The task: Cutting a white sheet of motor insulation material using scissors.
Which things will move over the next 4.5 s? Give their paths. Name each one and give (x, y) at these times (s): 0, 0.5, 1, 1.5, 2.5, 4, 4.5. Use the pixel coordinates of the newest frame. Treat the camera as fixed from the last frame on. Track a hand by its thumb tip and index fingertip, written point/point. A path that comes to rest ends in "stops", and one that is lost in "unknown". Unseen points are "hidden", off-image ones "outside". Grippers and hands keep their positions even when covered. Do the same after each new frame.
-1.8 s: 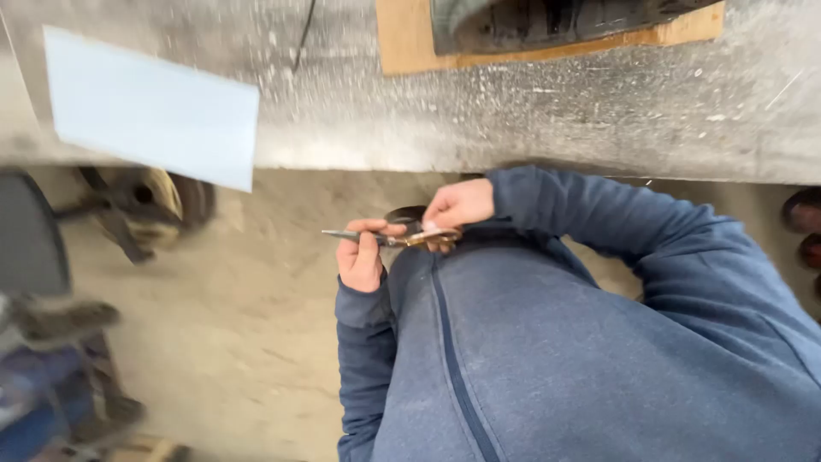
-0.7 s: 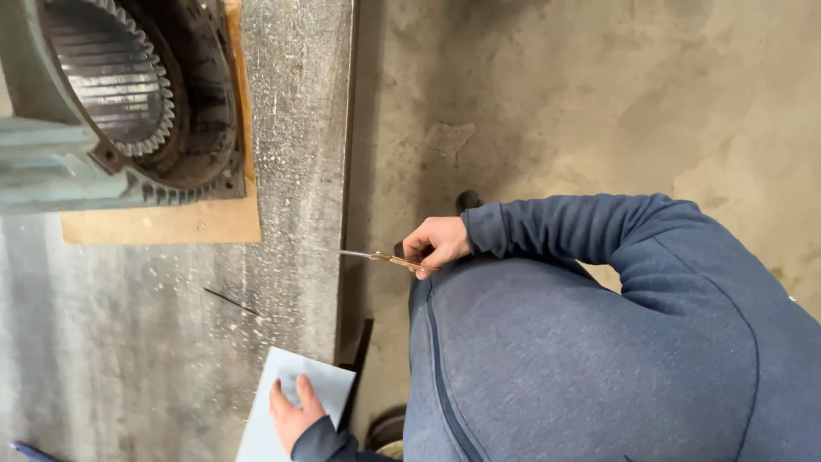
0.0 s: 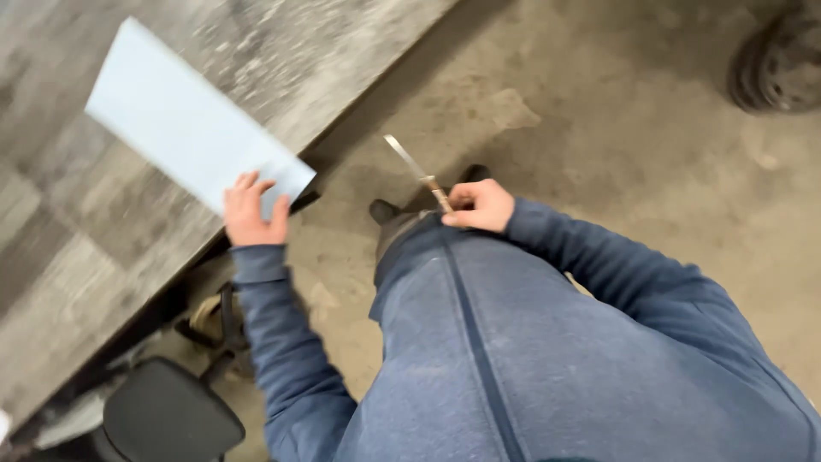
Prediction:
metal scissors with brass handles: (430, 182) (359, 225) (361, 234) (347, 235) (347, 235) (355, 236) (355, 237)
large white insulation sheet: (190, 126) (225, 140) (272, 220) (275, 229) (279, 243) stops
left hand: (282, 197)/(269, 186) (303, 190)/(321, 181) (308, 234)/(321, 229) (310, 221)/(334, 218) (321, 227)/(336, 219) stops
right hand: (448, 220)/(449, 211) (375, 259)/(381, 248) (367, 269)/(372, 260) (361, 270)/(363, 260) (353, 271)/(363, 259) (361, 271)/(369, 262) (363, 273)/(368, 263)

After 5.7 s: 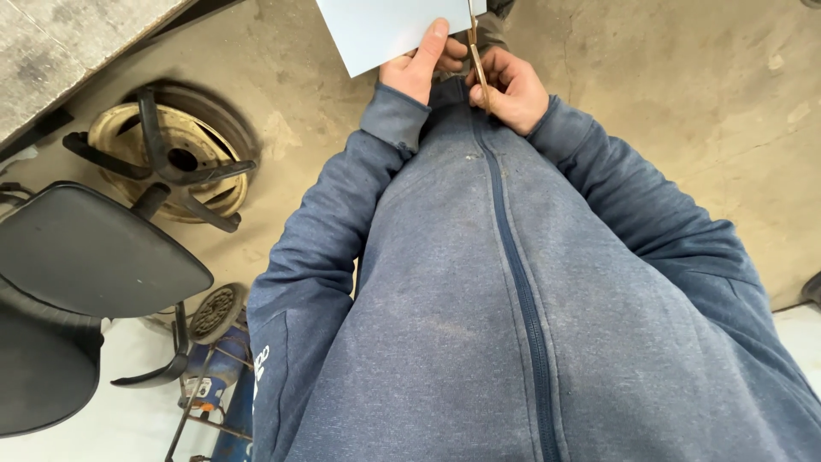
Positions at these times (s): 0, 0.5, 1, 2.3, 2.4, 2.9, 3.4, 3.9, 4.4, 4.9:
large white insulation sheet: (391, 21) (386, 25) (398, 29) (401, 32) (400, 31) (399, 30) (399, 35) (398, 40) (406, 25) (406, 23)
left hand: (439, 28)/(454, 39) (436, 31)/(451, 41) (445, 51)/(459, 65) (444, 71)/(454, 80) (443, 71)/(454, 79) (443, 76)/(453, 82) (444, 95)/(450, 98) (441, 95)/(446, 98) (446, 111)/(450, 109) (447, 111)/(451, 112)
right hand: (474, 91)/(472, 80) (471, 91)/(471, 79) (473, 85)/(472, 76) (471, 72)/(470, 69) (471, 72)/(470, 69) (469, 70)/(470, 65) (466, 64)/(467, 61) (463, 68)/(464, 67) (470, 51)/(468, 54) (472, 55)/(470, 56)

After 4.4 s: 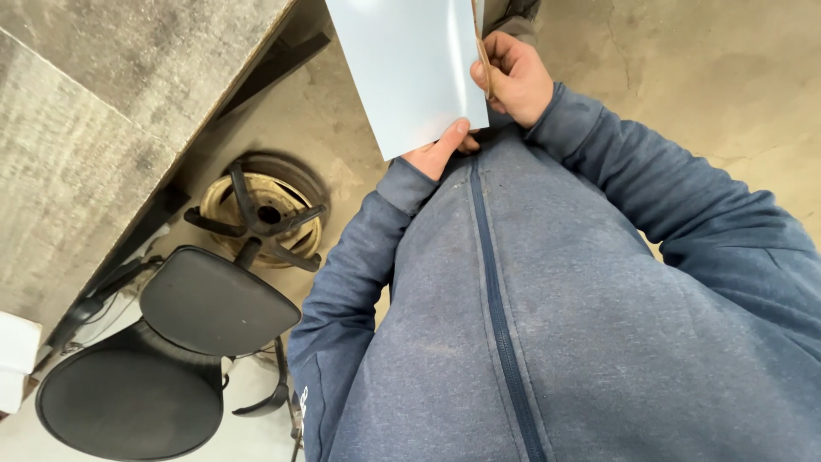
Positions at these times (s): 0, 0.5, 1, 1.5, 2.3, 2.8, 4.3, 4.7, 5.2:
metal scissors with brass handles: (481, 46) (482, 44) (488, 30) (490, 24) (491, 8) outside outside outside outside
large white insulation sheet: (410, 58) (409, 56) (415, 53) (417, 53) (415, 45) (420, 42) (399, 1) outside outside
right hand: (473, 64)/(474, 66) (476, 67)/(476, 68) (478, 48)/(482, 52) (480, 44)/(483, 44) (480, 30)/(488, 28) (485, 5)/outside outside outside outside

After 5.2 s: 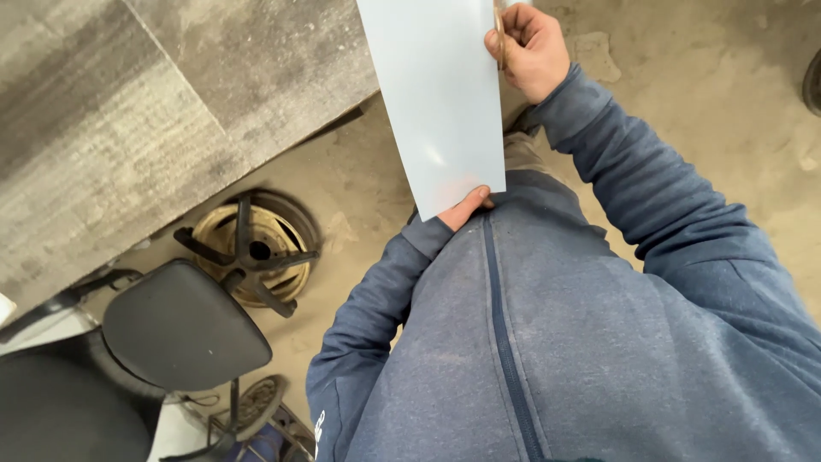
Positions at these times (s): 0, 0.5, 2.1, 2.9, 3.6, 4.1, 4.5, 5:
metal scissors with brass handles: (499, 28) hidden hidden outside outside stops
large white insulation sheet: (436, 85) (398, 80) (346, 95) (198, 24) (198, 24) hidden hidden hidden
narrow white insulation strip: hidden (464, 47) (434, 60) (477, 57) outside outside outside outside
left hand: (484, 187)/(489, 186) (463, 181)/(471, 184) (437, 183)/(448, 183) (485, 156)/(489, 145) outside outside outside outside
right hand: (488, 31)/(491, 35) outside unknown

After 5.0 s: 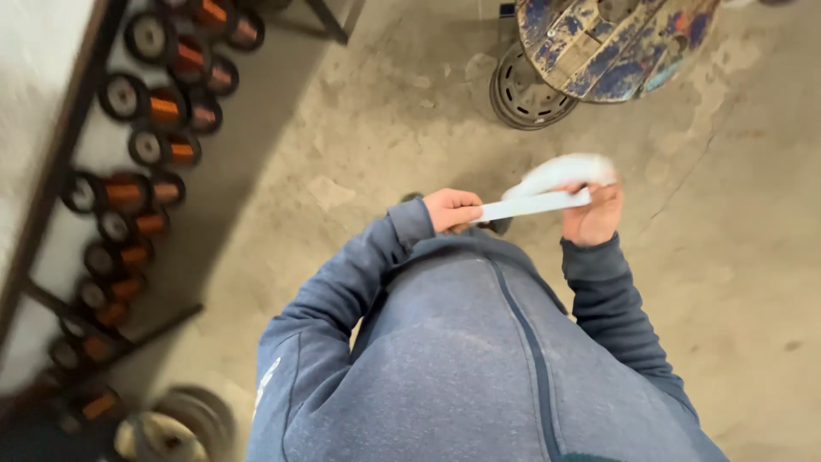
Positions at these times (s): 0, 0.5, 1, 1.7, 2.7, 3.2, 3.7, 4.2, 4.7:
narrow white insulation strip: (564, 198) (472, 168) (379, 259) (288, 165) (201, 246) (138, 216) (113, 100) (111, 65) (114, 12)
left hand: (478, 211)/(481, 220) (456, 233)/(448, 213) (353, 251)/(373, 253) (221, 275)/(243, 289) (249, 283)/(263, 286) (143, 284)/(153, 285) (81, 85)/(93, 88) (65, 43)/(79, 45) (124, 4)/outside
right hand: (598, 180)/(587, 181) (479, 196)/(487, 186) (420, 232)/(428, 224) (385, 150)/(394, 146) (199, 193)/(194, 180) (183, 157)/(199, 142) outside unknown

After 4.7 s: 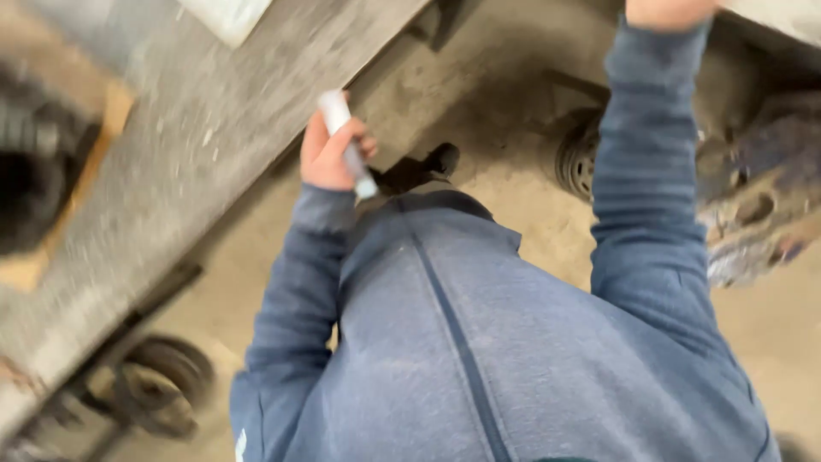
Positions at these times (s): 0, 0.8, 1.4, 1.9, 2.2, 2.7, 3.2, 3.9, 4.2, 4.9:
narrow white insulation strip: (346, 144) (260, 257) (155, 353) (86, 354) (31, 359) outside (0, 375) (27, 358) (15, 379) outside
narrow white insulation strip: hidden (203, 234) (113, 306) (45, 359) hidden hidden hidden hidden hidden hidden
left hand: (350, 126)/(344, 94) (233, 245)/(222, 225) (131, 358)/(101, 346) (73, 354)/(27, 352) (30, 352)/outside outside outside (4, 384)/(5, 365) outside (50, 379)/(67, 371)
right hand: (593, 16)/(597, 25) (289, 295)/(273, 287) (186, 351)/(188, 343) (106, 351)/(100, 348) (55, 361)/(47, 350) (7, 379)/(0, 367) (29, 358)/(27, 345) (34, 351)/(21, 338) (37, 357)/(17, 349) outside

